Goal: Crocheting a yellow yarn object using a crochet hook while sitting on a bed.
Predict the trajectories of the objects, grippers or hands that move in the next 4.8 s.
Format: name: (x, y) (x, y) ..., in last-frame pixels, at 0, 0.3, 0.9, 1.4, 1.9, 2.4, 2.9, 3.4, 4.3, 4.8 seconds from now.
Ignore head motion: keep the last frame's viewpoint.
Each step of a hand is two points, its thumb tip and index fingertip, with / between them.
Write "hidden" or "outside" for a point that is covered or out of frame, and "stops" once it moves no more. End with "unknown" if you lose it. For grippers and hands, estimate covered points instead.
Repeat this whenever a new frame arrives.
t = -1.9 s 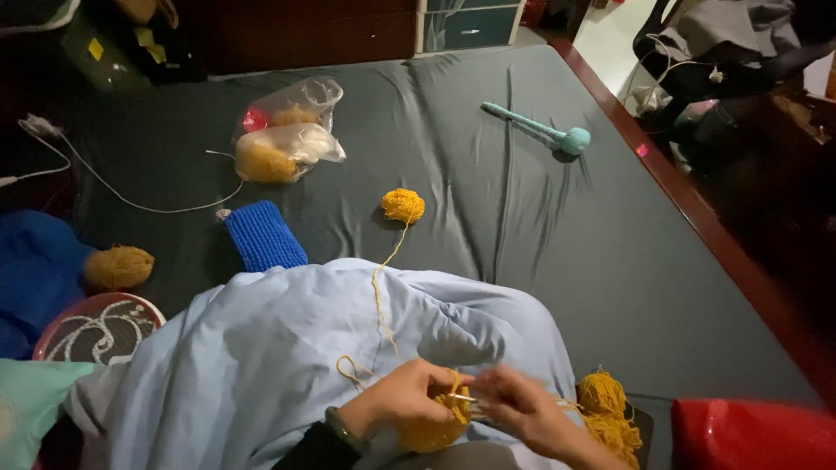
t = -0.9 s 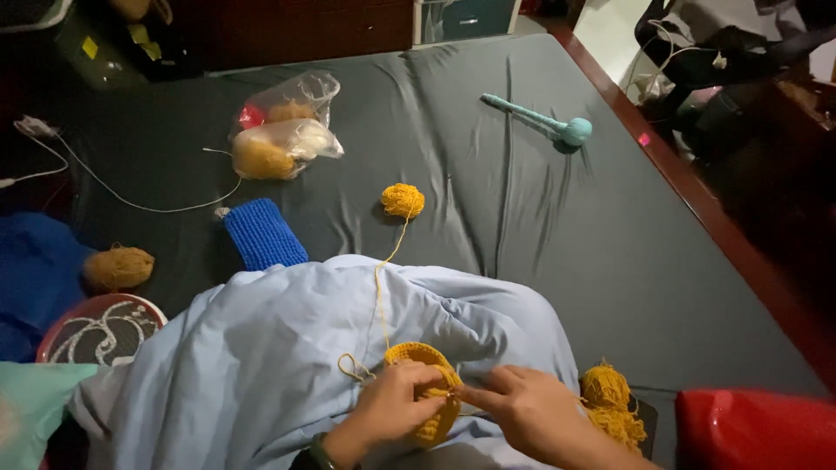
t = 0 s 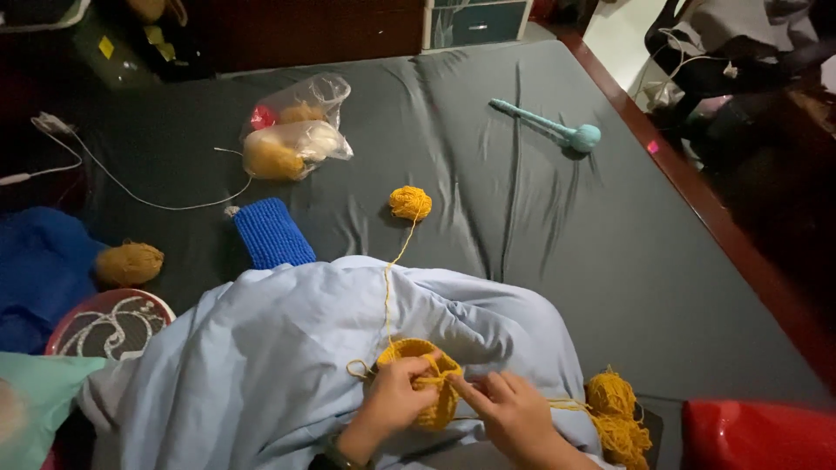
yellow crocheted piece: (425, 381) (432, 383) (427, 375) (435, 424) (440, 411) (434, 422) (439, 428) (418, 386) (439, 403) (445, 393)
metal crochet hook: (466, 390) (466, 389) (465, 391) (464, 394) (469, 391) (473, 408) (455, 401) (459, 395) (465, 386) (455, 386)
left hand: (431, 389)/(439, 367) (434, 396)/(446, 380) (456, 397)/(438, 342) (440, 418)/(417, 400) (453, 411)/(436, 396) (437, 435)/(417, 404) (448, 427)/(468, 400) (440, 401)/(459, 366) (429, 393)/(447, 379) (445, 408)/(446, 402)
right hand: (480, 397)/(453, 378) (478, 399)/(461, 378) (464, 387)/(466, 384) (488, 395)/(477, 393) (494, 397)/(482, 392) (494, 414)/(491, 407) (482, 414)/(460, 399) (490, 404)/(460, 390) (494, 392)/(476, 389) (481, 403)/(461, 383)

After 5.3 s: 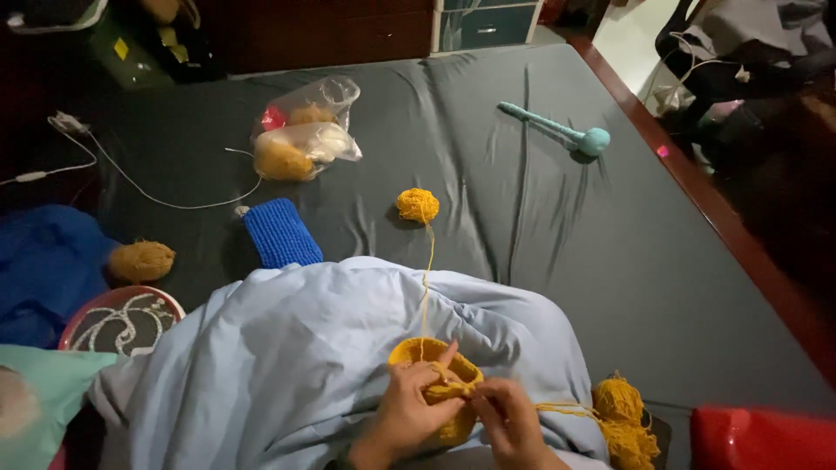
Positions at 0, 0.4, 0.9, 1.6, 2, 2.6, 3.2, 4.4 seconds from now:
yellow crocheted piece: (439, 384) (441, 419) (434, 423) (429, 390) (407, 352) (440, 402) (435, 377) (439, 415)
metal crochet hook: (463, 388) (470, 393) (481, 415) hidden hidden hidden hidden (476, 406)
left hand: (459, 401)/(459, 367) (442, 409)/(420, 395) (431, 429)/(427, 418) (438, 403)/(442, 397) (446, 386)/(461, 352) (437, 388)/(448, 369) (444, 395)/(462, 363) (434, 422)/(438, 413)
right hand: (477, 399)/(477, 391) (492, 398)/(482, 393) (504, 415)/(498, 416) (486, 408)/(464, 398) (489, 398)/(457, 382) (481, 394)/(454, 377) (480, 396)/(460, 376) (504, 405)/(492, 404)

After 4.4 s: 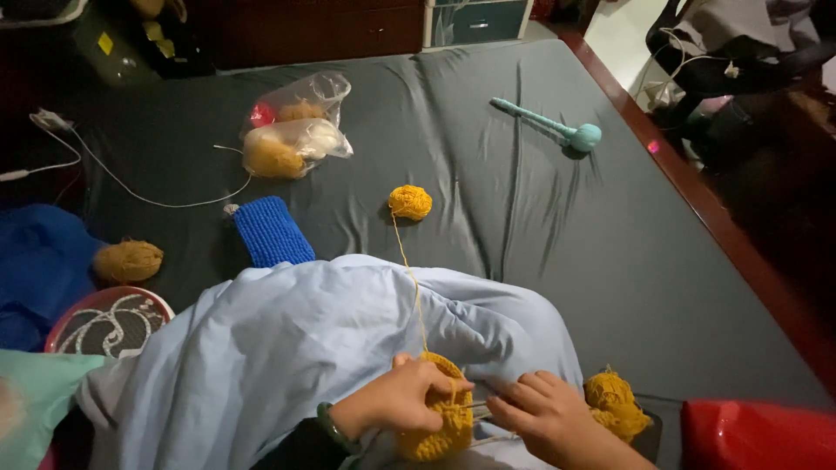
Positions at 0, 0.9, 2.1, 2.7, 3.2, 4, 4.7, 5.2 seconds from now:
yellow crocheted piece: (439, 415) (433, 390) (439, 377) (427, 365) (446, 407) (456, 422) (425, 351) (448, 400)
metal crochet hook: (475, 406) (457, 399) (477, 390) (476, 390) (474, 389) (464, 390) (466, 384) (468, 379)
left hand: (434, 421)/(438, 413) (444, 404)/(456, 378) (440, 395)/(427, 393) (469, 394)/(449, 330) (445, 406)/(431, 393) (454, 412)/(471, 397) (458, 385)/(466, 347) (439, 387)/(439, 382)
right hand: (504, 405)/(492, 404) (489, 403)/(462, 394) (491, 400)/(481, 383) (479, 389)/(480, 382) (495, 398)/(488, 391) (498, 404)/(471, 392) (483, 390)/(474, 384) (488, 388)/(483, 385)

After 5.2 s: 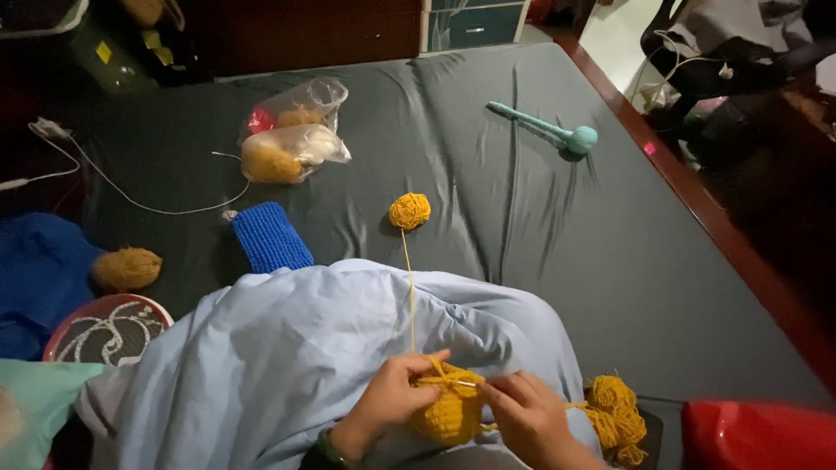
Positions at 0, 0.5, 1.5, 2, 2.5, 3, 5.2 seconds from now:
yellow crocheted piece: (447, 405) (441, 364) (442, 421) (481, 397) (463, 368) (454, 363) hidden
metal crochet hook: (466, 384) (471, 389) (479, 401) (484, 371) (478, 345) (477, 340) hidden
left hand: (437, 391)/(437, 387) (454, 394)/(461, 355) (438, 418)/(427, 401) (469, 391)/(474, 359) (433, 356)/(434, 319) (430, 357)/(432, 318) (524, 341)/(528, 277)
right hand: (486, 392)/(481, 389) (489, 402)/(468, 380) (505, 406)/(497, 399) (489, 381)/(478, 369) (479, 360)/(499, 363) (475, 367)/(481, 362) unknown

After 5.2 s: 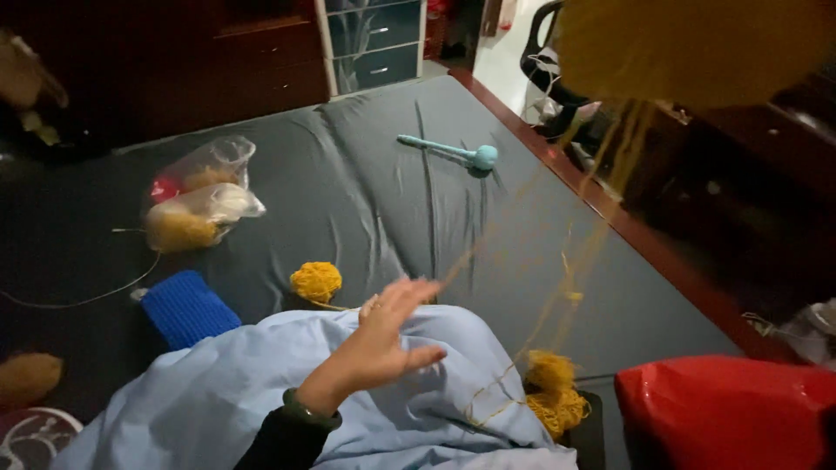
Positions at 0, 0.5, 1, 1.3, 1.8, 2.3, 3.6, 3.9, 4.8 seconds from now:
yellow crocheted piece: hidden hidden hidden (372, 251) (356, 328) (363, 426) (371, 423) (371, 416) (380, 419)
metal crochet hook: hidden hidden hidden (412, 204) (382, 321) (382, 405) (399, 418) stops
left hand: (442, 354)/(438, 294) (464, 333)/(475, 360) (424, 437)/(431, 400) (331, 357)/(359, 322) (377, 456)/(394, 424) (351, 438)/(330, 387) (381, 431)/(365, 371) (386, 427)/(368, 370) (392, 433)/(369, 373)

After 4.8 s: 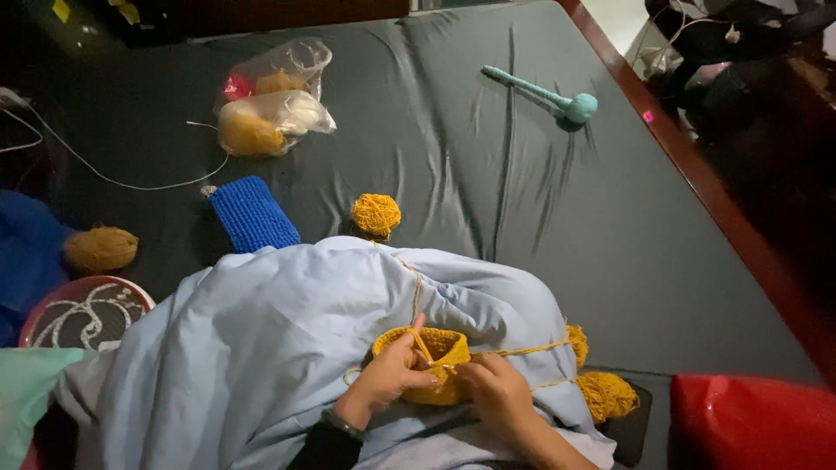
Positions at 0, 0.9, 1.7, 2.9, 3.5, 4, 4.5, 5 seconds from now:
yellow crocheted piece: (426, 364) (433, 360) (438, 394) (431, 389) (410, 335) (431, 364) (438, 361) (421, 345)
left hand: (438, 382)/(421, 317) (443, 381)/(456, 335) (431, 397)/(464, 332) (426, 394)/(429, 388) (435, 361)/(433, 326) (426, 371)/(433, 339) (432, 381)/(435, 379) (439, 379)/(429, 321)
right hand: (464, 378)/(461, 368) (462, 379)/(447, 355) (476, 378)/(472, 372) (473, 391)/(450, 382) (461, 371)/(448, 357) (471, 373)/(464, 362) (475, 384)/(445, 358) (459, 375)/(456, 367)

